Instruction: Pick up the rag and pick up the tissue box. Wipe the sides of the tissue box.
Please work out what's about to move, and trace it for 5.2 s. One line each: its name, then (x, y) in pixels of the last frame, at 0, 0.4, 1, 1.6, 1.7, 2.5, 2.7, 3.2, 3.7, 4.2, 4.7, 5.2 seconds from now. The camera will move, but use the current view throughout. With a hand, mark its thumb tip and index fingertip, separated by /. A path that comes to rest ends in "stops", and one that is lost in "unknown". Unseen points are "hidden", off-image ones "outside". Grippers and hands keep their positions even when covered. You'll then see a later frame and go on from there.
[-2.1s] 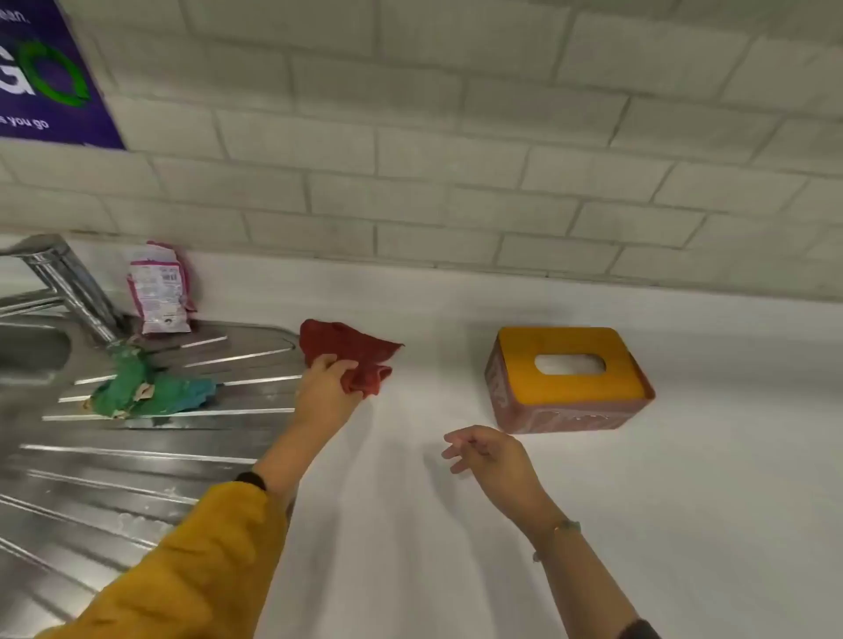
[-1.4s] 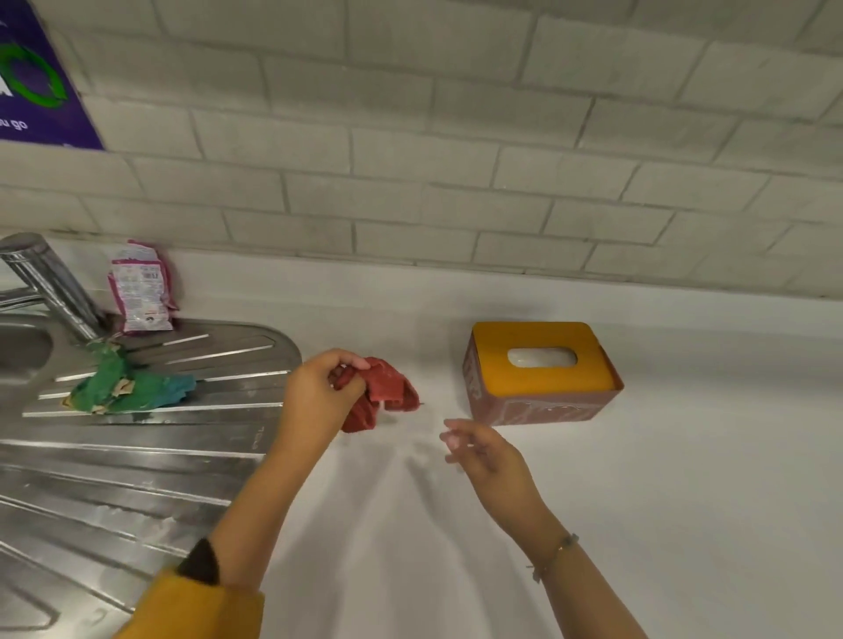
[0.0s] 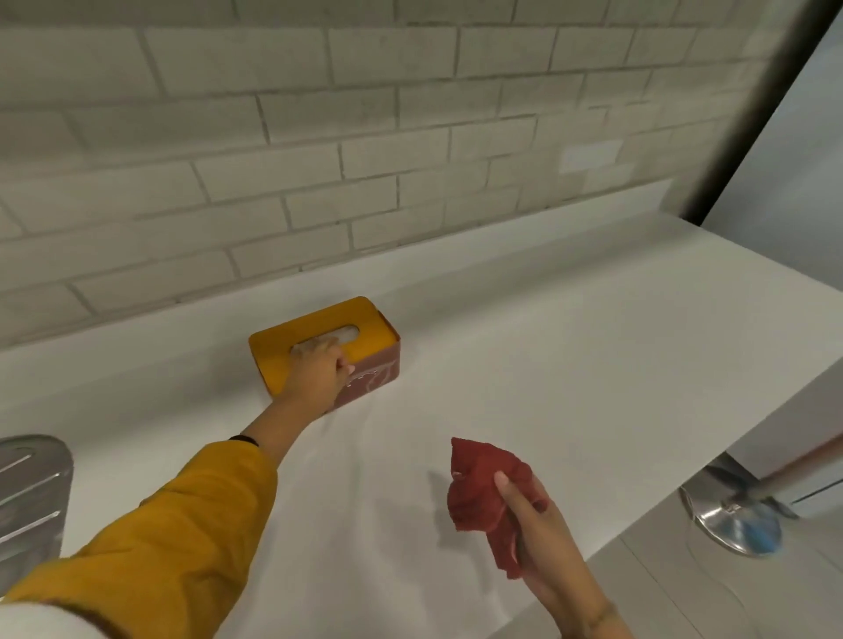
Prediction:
red rag: (490, 497) (501, 494) (485, 449) (445, 419) (436, 425) (440, 442) (430, 420) (435, 418) (438, 428) (434, 443) (430, 458) (411, 467)
brown tissue box with yellow lid: (327, 353) (338, 389) (364, 463) (354, 457) (353, 456) (354, 459) (353, 460) (351, 461) (357, 465) stops
left hand: (350, 364)/(343, 371) (357, 383)/(347, 394) (371, 415)/(370, 430) (363, 408)/(367, 418) (363, 406)/(366, 417) (366, 409)/(371, 423) stops
right hand: (493, 478)/(477, 467) (496, 469)/(488, 457) (478, 441)/(494, 431) (439, 422)/(444, 385) (437, 436)/(425, 392) (442, 453)/(437, 424) (426, 430)/(427, 397) (429, 427)/(432, 397) (436, 436)/(434, 404) (431, 447)/(430, 421) (437, 468)/(423, 438) (419, 471)/(400, 444)

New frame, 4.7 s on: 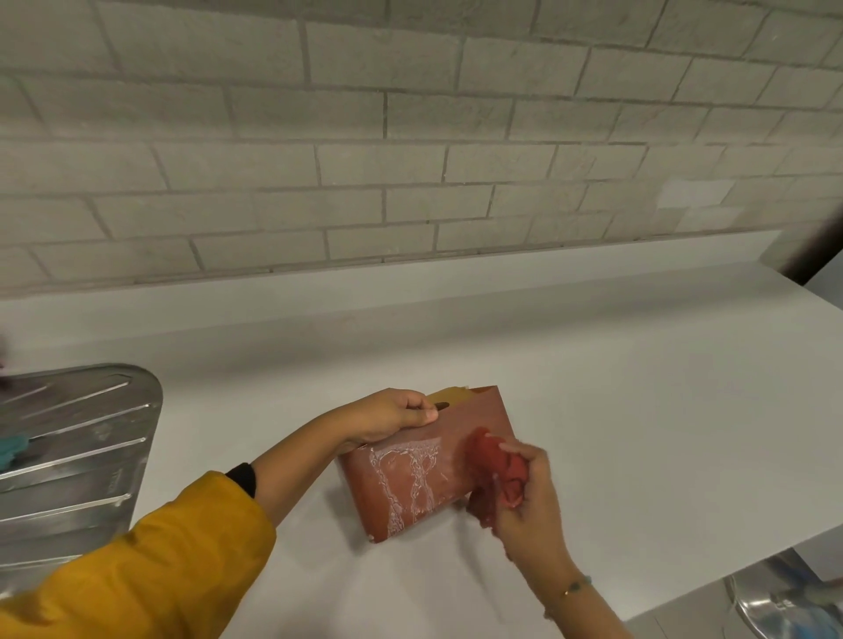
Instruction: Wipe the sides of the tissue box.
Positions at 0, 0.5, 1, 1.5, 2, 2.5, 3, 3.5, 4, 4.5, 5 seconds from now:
red rag: (494, 470) (479, 477) (461, 477) (445, 479) (436, 475) (426, 471) (403, 472) (385, 471) (380, 474) (338, 494) (347, 553)
right hand: (496, 482)/(493, 449) (479, 481)/(471, 450) (454, 487)/(449, 451) (446, 485)/(443, 448) (434, 488)/(428, 445) (431, 475)/(427, 440) (419, 477)/(413, 439) (414, 475)/(407, 438) (418, 470)/(406, 438) (393, 496)/(372, 460) (410, 541)/(388, 514)

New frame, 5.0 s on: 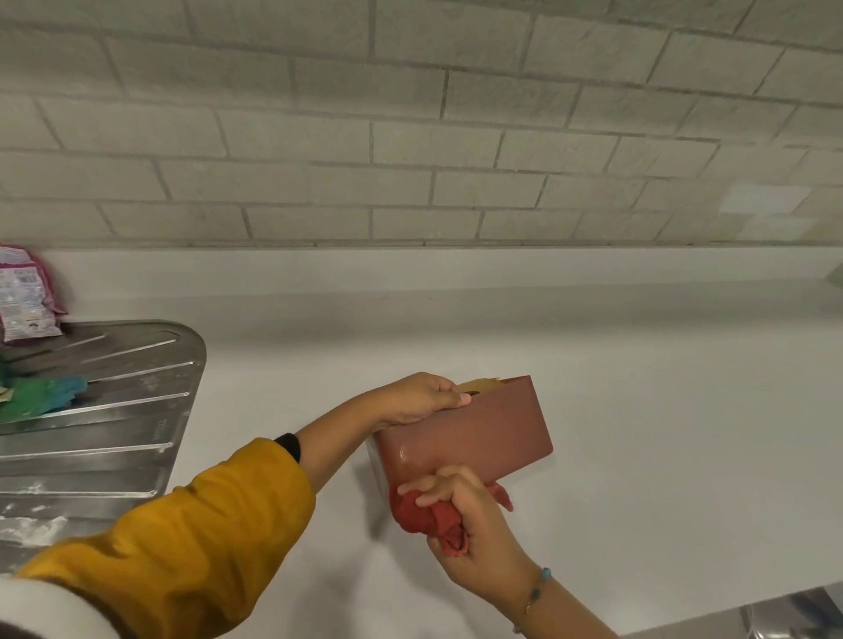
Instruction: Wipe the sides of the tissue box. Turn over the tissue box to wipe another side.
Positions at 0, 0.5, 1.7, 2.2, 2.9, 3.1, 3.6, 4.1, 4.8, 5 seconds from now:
red rag: (427, 514) (485, 586) (460, 604) (609, 566) (609, 566) (609, 566) (581, 544) (642, 532) (654, 382) (631, 383)
brown tissue box with yellow lid: (464, 440) (465, 449) (462, 448) (461, 446) (479, 412) (467, 408) (473, 384) (491, 419) stops
left hand: (470, 392)/(468, 409) (473, 396)/(470, 413) (473, 395)/(467, 416) (470, 395)/(467, 415) (453, 363)/(476, 373) (448, 355)/(440, 379) (449, 334)/(439, 363) (474, 371)/(474, 402) stops
right hand: (436, 521)/(418, 492) (476, 566)/(452, 538) (472, 556)/(468, 537) (554, 491)/(552, 466) (526, 495)/(533, 449) (507, 498)/(507, 462) (566, 580)/(587, 572) (616, 505)/(602, 493) (537, 414)/(544, 372) (544, 423)/(545, 376)

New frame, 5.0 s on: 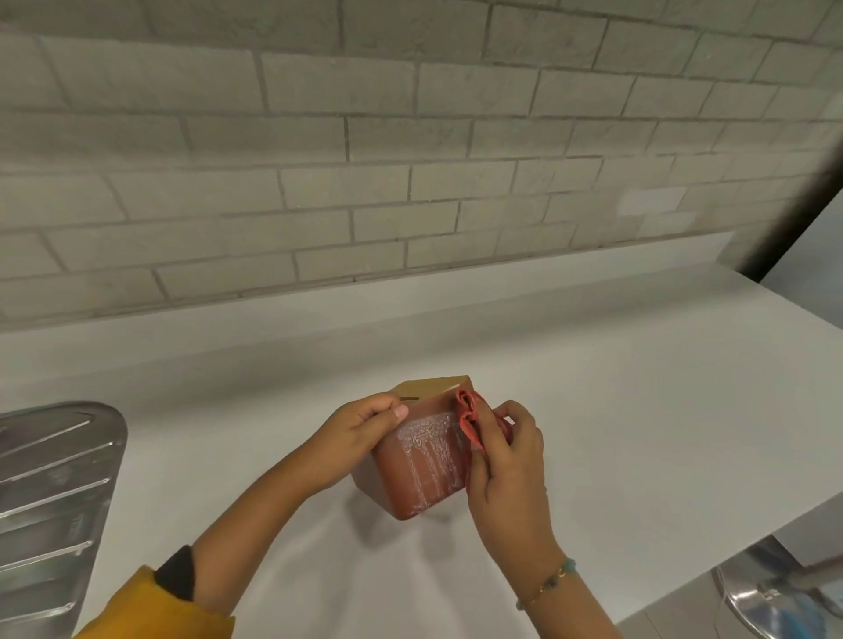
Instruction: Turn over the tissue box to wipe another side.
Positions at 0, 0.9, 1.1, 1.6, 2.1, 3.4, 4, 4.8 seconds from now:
red rag: (474, 419) (489, 500) (490, 469) (454, 477) (429, 480) (439, 427) (418, 430) (425, 453)
left hand: (406, 402)/(401, 436) (401, 397)/(392, 428) (403, 400)/(394, 432) (401, 395)/(391, 428) (401, 396)/(389, 425) stops
right hand: (479, 443)/(473, 396) (505, 485)/(482, 452) (505, 447)/(485, 430) (481, 476)/(458, 435) (442, 475)/(434, 434) (448, 433)/(440, 396) (426, 439)/(417, 403) (433, 451)/(415, 426)

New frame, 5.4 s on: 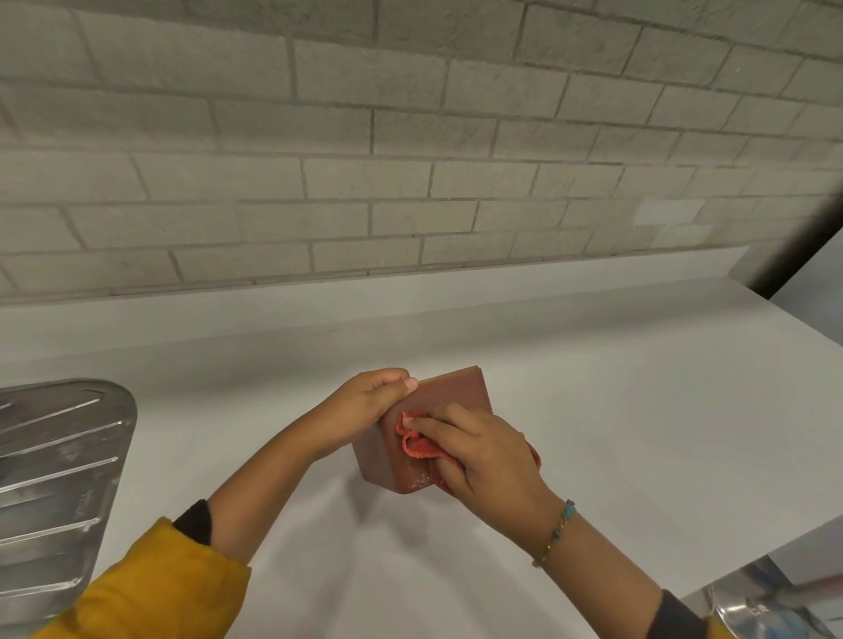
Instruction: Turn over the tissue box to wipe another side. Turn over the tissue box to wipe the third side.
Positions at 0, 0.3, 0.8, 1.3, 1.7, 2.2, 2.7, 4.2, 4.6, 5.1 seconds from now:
red rag: (424, 444) (421, 466) (428, 532) (453, 548) (425, 552) (425, 552) (425, 552) (439, 561) (438, 565) (522, 518)
brown tissue box with yellow lid: (421, 430) (425, 422) (418, 412) (428, 434) (410, 456) (404, 495) (407, 489) stops
left hand: (417, 378)/(399, 405) (415, 370)/(396, 398) (401, 361)/(389, 390) (410, 384)/(390, 415) (380, 419)/(364, 431) (413, 414)/(420, 432) (370, 454)/(397, 441) (391, 438)/(407, 434) stops
right hand: (434, 443)/(405, 422) (438, 468)/(403, 449) (432, 551)/(401, 534) (463, 527)/(428, 523) (456, 502)/(432, 502) (451, 551)/(440, 534) (417, 577)/(393, 557) (490, 582)/(474, 560) (450, 584)/(458, 545) (547, 512)/(546, 486)

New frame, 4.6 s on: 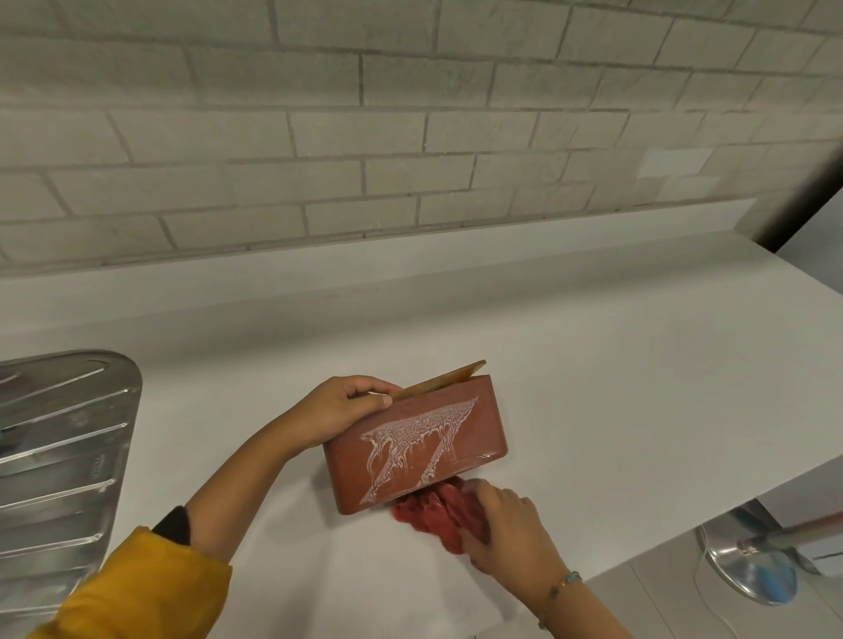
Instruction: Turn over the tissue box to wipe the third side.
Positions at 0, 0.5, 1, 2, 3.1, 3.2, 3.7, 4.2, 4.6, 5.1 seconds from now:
red rag: (443, 513) (522, 465) (490, 443) (454, 453) (475, 444) (476, 429) (472, 430) (457, 445) (444, 463) (432, 459)
right hand: (454, 529)/(461, 494) (546, 460)/(546, 434) (471, 461)/(501, 401) (458, 461)/(446, 427) (478, 463)/(470, 438) (485, 447)/(472, 414) (466, 442)/(468, 409) (466, 464)/(453, 429) (449, 482)/(436, 453) (441, 475)/(425, 446)

